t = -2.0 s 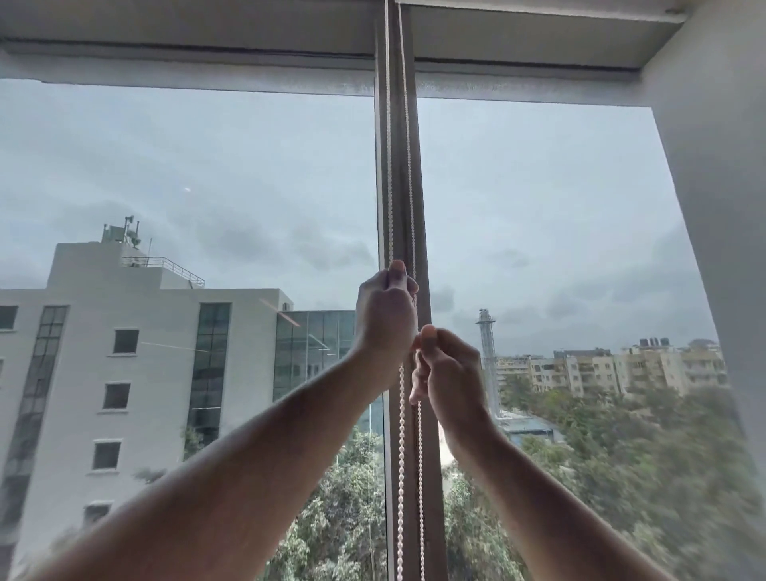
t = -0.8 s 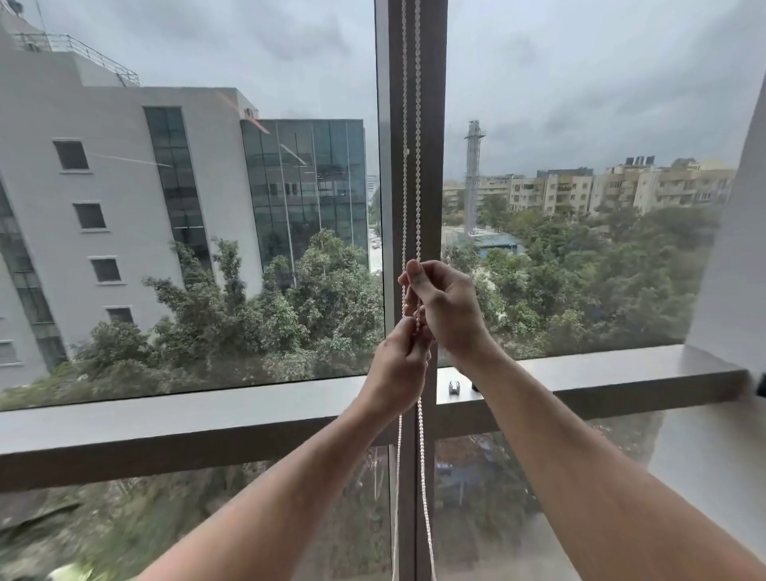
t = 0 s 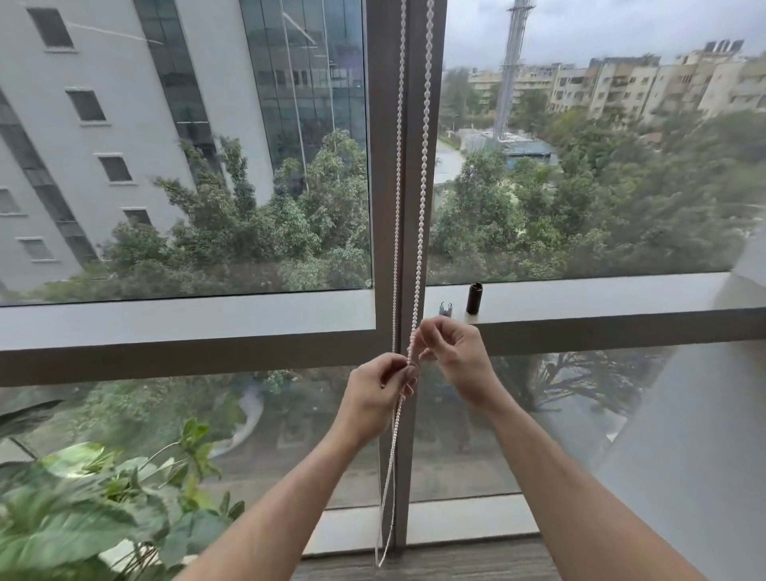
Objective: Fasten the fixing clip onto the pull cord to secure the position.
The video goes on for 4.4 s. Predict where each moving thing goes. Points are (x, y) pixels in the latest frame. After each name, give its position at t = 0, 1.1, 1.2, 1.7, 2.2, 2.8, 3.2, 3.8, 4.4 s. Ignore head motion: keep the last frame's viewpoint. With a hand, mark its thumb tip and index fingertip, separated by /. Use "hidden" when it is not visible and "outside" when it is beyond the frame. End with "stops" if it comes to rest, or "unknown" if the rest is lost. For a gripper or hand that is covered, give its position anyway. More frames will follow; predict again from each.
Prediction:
white beaded pull cord: (410, 347) (419, 363) (419, 367) (429, 377) (416, 369) (414, 383) (421, 383) (416, 373) (412, 366)
black cord weight: (474, 300) (482, 298) (480, 303) (441, 370) (417, 405) (418, 432) (417, 436) (421, 427) (417, 419)
left hand: (411, 369)/(416, 375) (425, 406)/(427, 398) (427, 408)/(417, 404) (433, 416)/(428, 412) (426, 403)/(427, 387) (435, 438)/(428, 398) (429, 444)/(429, 408) (436, 438)/(432, 400) (427, 425)/(424, 392)
right hand: (420, 322)/(412, 340) (475, 303)/(479, 297) (473, 309)/(477, 300) (430, 379)/(432, 362) (415, 405)/(412, 390) (411, 427)/(414, 409) (410, 440)/(415, 421) (415, 441)/(420, 419) (457, 347)/(461, 342)

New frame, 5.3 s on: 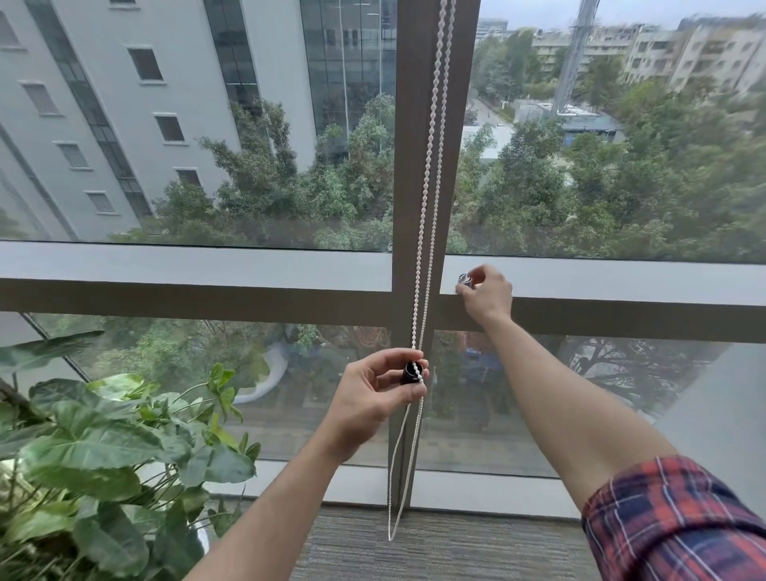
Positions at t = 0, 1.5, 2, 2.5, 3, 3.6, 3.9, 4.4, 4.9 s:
white beaded pull cord: (416, 323) (407, 321) (406, 319) (401, 318) (398, 318) (380, 307) (384, 305) (385, 314) (384, 316)
black cord weight: (410, 375) (399, 390) (396, 396) (394, 398) (394, 400) (385, 392) (384, 386) (380, 386) (380, 392)
small clear fixing clip: (466, 280) (395, 369) (390, 377) (386, 380) (385, 384) (374, 365) (379, 367) (378, 357) (377, 361)
left hand: (426, 388)/(423, 354) (412, 392)/(416, 359) (409, 394)/(415, 365) (404, 397)/(402, 347) (404, 401)/(399, 348) (393, 385)/(392, 335) (397, 386)/(392, 337) (391, 385)/(395, 347) (386, 385)/(390, 345)
right hand: (460, 284)/(469, 278) (411, 365)/(391, 350) (405, 369)/(380, 356) (397, 373)/(384, 363) (395, 376)/(382, 366) (388, 359)/(375, 342) (388, 361)/(379, 351) (387, 348)/(397, 310) (391, 371)/(372, 362)

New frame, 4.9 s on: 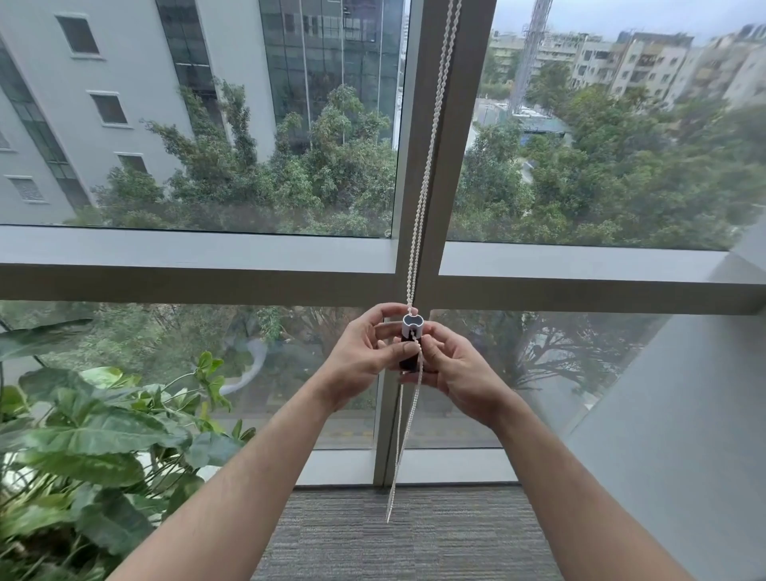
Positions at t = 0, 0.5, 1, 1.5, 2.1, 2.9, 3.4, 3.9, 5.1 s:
white beaded pull cord: (412, 287) (393, 311) (374, 345) (374, 388) (384, 419) (380, 458) (382, 475) (382, 472) (404, 326)
black cord weight: (409, 355) (400, 368) (389, 419) (387, 478) (395, 508) (392, 528) (390, 541) (383, 529) hidden
small clear fixing clip: (412, 325) (391, 364) (366, 413) (363, 470) (375, 504) (380, 522) (384, 532) (383, 527) hidden
left hand: (415, 347)/(416, 313) (392, 353)/(400, 346) (377, 384)/(377, 380) (373, 430)/(370, 423) (386, 458)/(386, 454) (387, 496)/(392, 494) (385, 516)/(391, 514) (386, 520)/(393, 517) (406, 374)/(408, 367)
right hand: (419, 335)/(398, 330) (398, 371)/(391, 356) (377, 426)/(374, 412) (373, 487)/(371, 471) (384, 516)/(383, 499) (384, 534)/(385, 516) (382, 546)/(395, 517) (375, 534)/(380, 517) (385, 374)/(388, 347)

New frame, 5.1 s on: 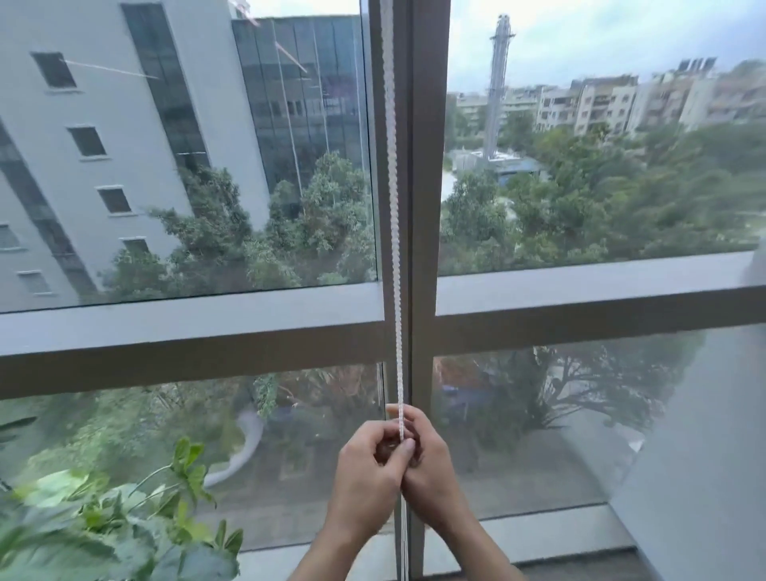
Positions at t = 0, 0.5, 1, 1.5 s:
white beaded pull cord: (400, 383) (413, 268) (426, 165) outside
left hand: (410, 447)/(411, 439) (419, 306)/(420, 300) (443, 184)/(434, 192) outside
right hand: (385, 450)/(383, 414) (411, 318)/(399, 271) (426, 205)/(423, 135) outside

